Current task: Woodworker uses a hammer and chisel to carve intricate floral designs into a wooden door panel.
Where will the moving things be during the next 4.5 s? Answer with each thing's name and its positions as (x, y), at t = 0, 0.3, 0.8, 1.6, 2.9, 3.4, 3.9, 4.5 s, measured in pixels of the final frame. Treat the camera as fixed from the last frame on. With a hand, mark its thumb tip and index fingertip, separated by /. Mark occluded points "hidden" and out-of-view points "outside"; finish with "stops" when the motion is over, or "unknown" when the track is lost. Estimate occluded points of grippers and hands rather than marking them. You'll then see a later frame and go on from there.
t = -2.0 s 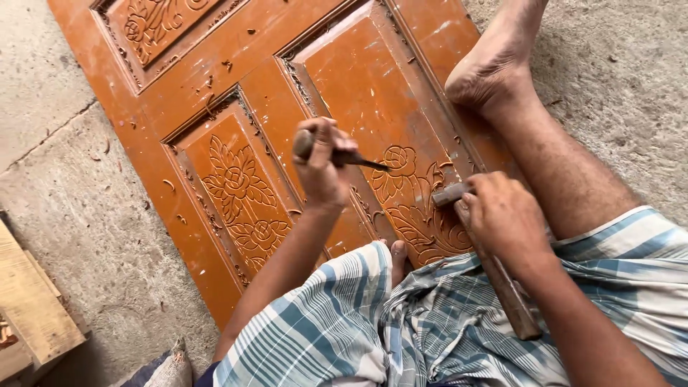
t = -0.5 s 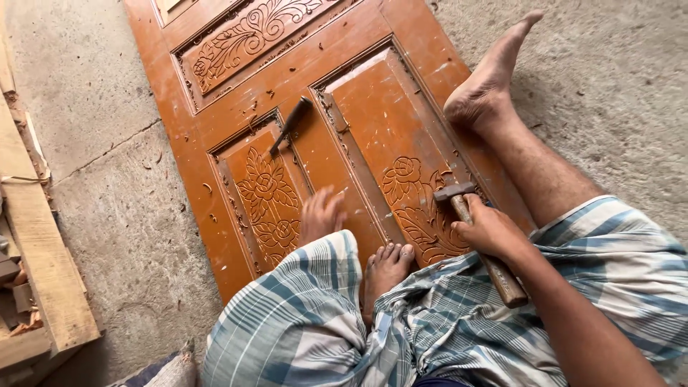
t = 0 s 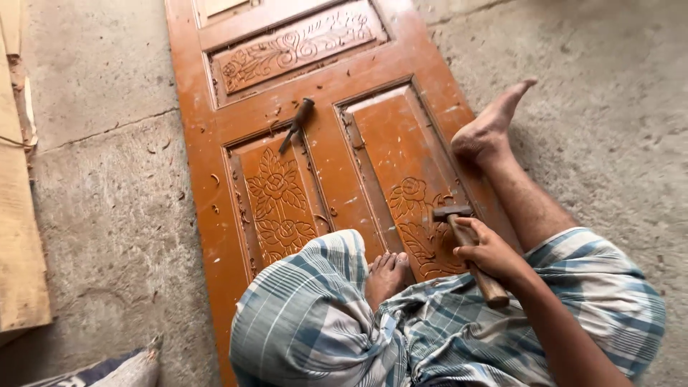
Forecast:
hammer with wooden handle: (469, 249) (492, 245) (639, 246) (495, 207) (428, 127) stops
left hand: (405, 270)/(402, 255) (382, 256)/(384, 247) (382, 255)/(384, 234) (433, 281)/(422, 249) (308, 329)/(295, 308) (311, 331)/(293, 311) (307, 341)/(297, 321) (302, 346)/(292, 321)
right hand: (456, 253)/(458, 221) (479, 256)/(479, 218) (618, 259)/(602, 209) (458, 198)/(459, 189) (432, 272)/(424, 283) (401, 237)/(381, 238) (404, 163)/(382, 161) (454, 230)/(459, 229)

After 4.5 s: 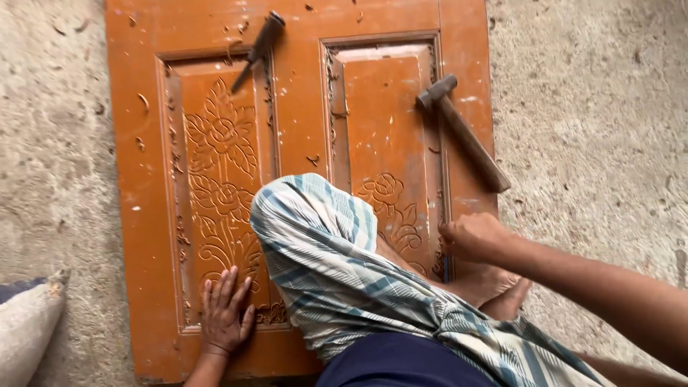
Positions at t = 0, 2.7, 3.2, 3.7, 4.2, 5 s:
hammer with wooden handle: (460, 129) (460, 129) (460, 129) (460, 129) (460, 129) (482, 160)
pale blue pen: hidden hidden (373, 46) (340, 46) stops
left hand: (252, 305)/(247, 276) (285, 282)/(282, 269) outside unknown
right hand: (452, 239)/(456, 238) (470, 235)/(476, 230) (394, 95)/(391, 83) (383, 191)/(378, 185) (409, 208)/(405, 194) (505, 228)/(528, 198)

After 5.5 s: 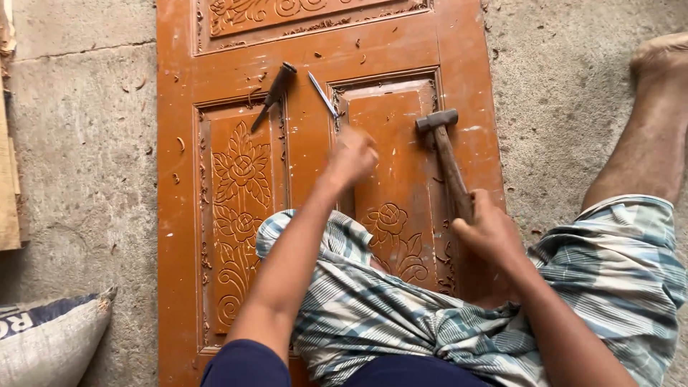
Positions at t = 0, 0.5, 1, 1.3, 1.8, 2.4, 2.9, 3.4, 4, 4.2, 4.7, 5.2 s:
hammer with wooden handle: (451, 172) (462, 188) (483, 190) (485, 196) (486, 194) (554, 196) (513, 212) (534, 198) (527, 192) (515, 184) (529, 171) (490, 166)
dark-handled carving chisel: (274, 96) (280, 63) (318, 36) (401, 65) (406, 56) (394, 86) (404, 93) (421, 118) (429, 117) (433, 119) (430, 119) (418, 111)
left hand: (372, 154)/(368, 143) (287, 87)/(269, 62) (332, 61)/(326, 45) (452, 125)/(446, 127) (461, 143)/(456, 122) (465, 176)/(456, 168) (478, 180)/(452, 174) (483, 202)/(465, 193) (489, 184)/(472, 178) (492, 182)/(474, 175) (484, 169)/(465, 165) (477, 151)/(456, 153)
right hand: (462, 223)/(476, 199) (476, 230)/(472, 217) (481, 222)/(487, 210) (482, 220)/(485, 213) (485, 223)/(486, 215) (533, 218)/(547, 212) (514, 207)/(517, 204) (543, 192)/(541, 183) (514, 173)/(519, 171) (504, 170)/(511, 170) (515, 144)/(517, 157) (487, 139)/(491, 147)

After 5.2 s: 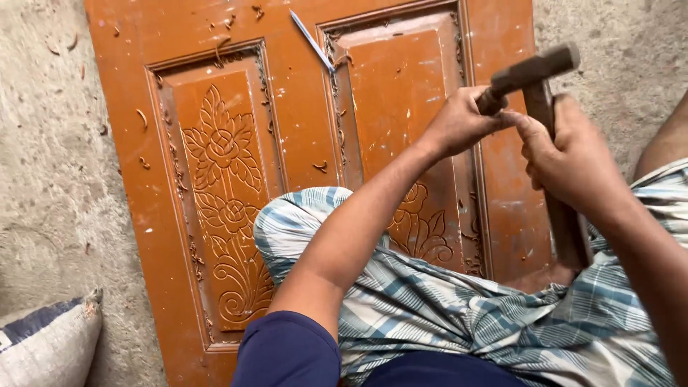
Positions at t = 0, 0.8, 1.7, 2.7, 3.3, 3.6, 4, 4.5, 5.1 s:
hammer with wooden handle: (552, 151) (557, 113) (517, 119) (525, 227) (476, 114) (432, 89) (438, 41) (444, 72) (501, 118)
dark-handled carving chisel: (480, 109) (453, 107) (440, 111) (408, 122) (402, 139) (401, 129) (407, 119) (422, 120) (439, 116)
left hand: (520, 118)/(491, 120) (491, 99)/(474, 107) (475, 98)/(458, 113) (429, 86)/(422, 102) (425, 115)/(415, 129) (416, 115)/(413, 116) (428, 92)/(422, 102) (447, 93)/(442, 102) (474, 93)/(461, 99)
right hand: (544, 109)/(547, 118) (534, 73)/(537, 77) (486, 94)/(499, 93) (504, 186)/(504, 195) (458, 135)/(470, 99) (418, 99)/(424, 78) (425, 57)/(423, 32) (439, 87)/(454, 85) (479, 78)/(489, 82)

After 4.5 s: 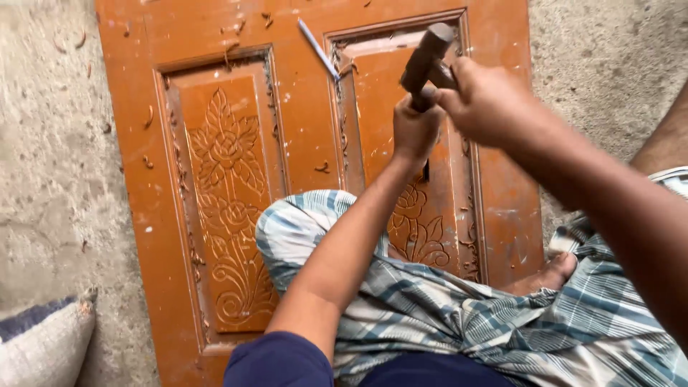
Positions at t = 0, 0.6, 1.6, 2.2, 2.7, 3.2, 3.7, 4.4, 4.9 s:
hammer with wooden handle: (446, 81) (501, 125) (546, 119) (537, 217) (520, 240) stops
dark-handled carving chisel: (424, 127) (440, 123) (471, 121) (460, 95) (494, 127) (502, 142) (504, 148) stops
left hand: (448, 101)/(443, 109) (474, 102)/(461, 108) (507, 121)/(494, 118) (500, 96)/(492, 94) (529, 149)/(496, 146) (535, 166)/(507, 160) (535, 175)/(511, 166) (535, 176)/(508, 166) (533, 178)/(513, 170)
right hand: (441, 95)/(456, 93) (480, 87)/(489, 92) (525, 86)/(529, 95) (526, 168)/(521, 178) (504, 194)/(506, 207) stops

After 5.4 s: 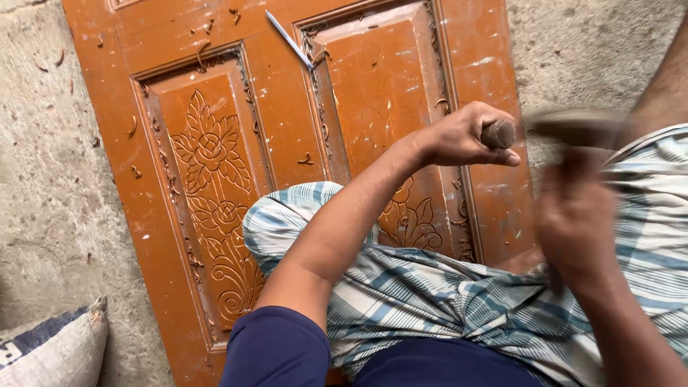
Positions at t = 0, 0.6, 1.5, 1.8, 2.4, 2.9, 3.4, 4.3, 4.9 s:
hammer with wooden handle: (568, 188) (594, 155) (581, 99) (563, 102) (531, 117) (520, 119) (515, 124) (520, 214) (521, 215)
dark-handled carving chisel: (489, 135) (492, 125) (477, 94) (470, 92) (463, 89) (459, 88) (455, 90) (395, 125) (396, 127)
left hand: (517, 166)/(500, 150) (524, 149)/(507, 141) (517, 105)/(489, 109) (508, 99)/(485, 107) (499, 88)/(477, 93) (492, 86)/(476, 91) (487, 85)/(473, 91) (413, 91)/(411, 93) (423, 100)/(417, 108)
right hand: (553, 168)/(573, 150) (565, 135)/(575, 138) (552, 79)/(565, 85) (532, 80)/(543, 85) (498, 82)/(511, 85) (490, 82)/(500, 84) (484, 88)/(492, 89) (497, 173)/(502, 179) (500, 172)/(503, 176)

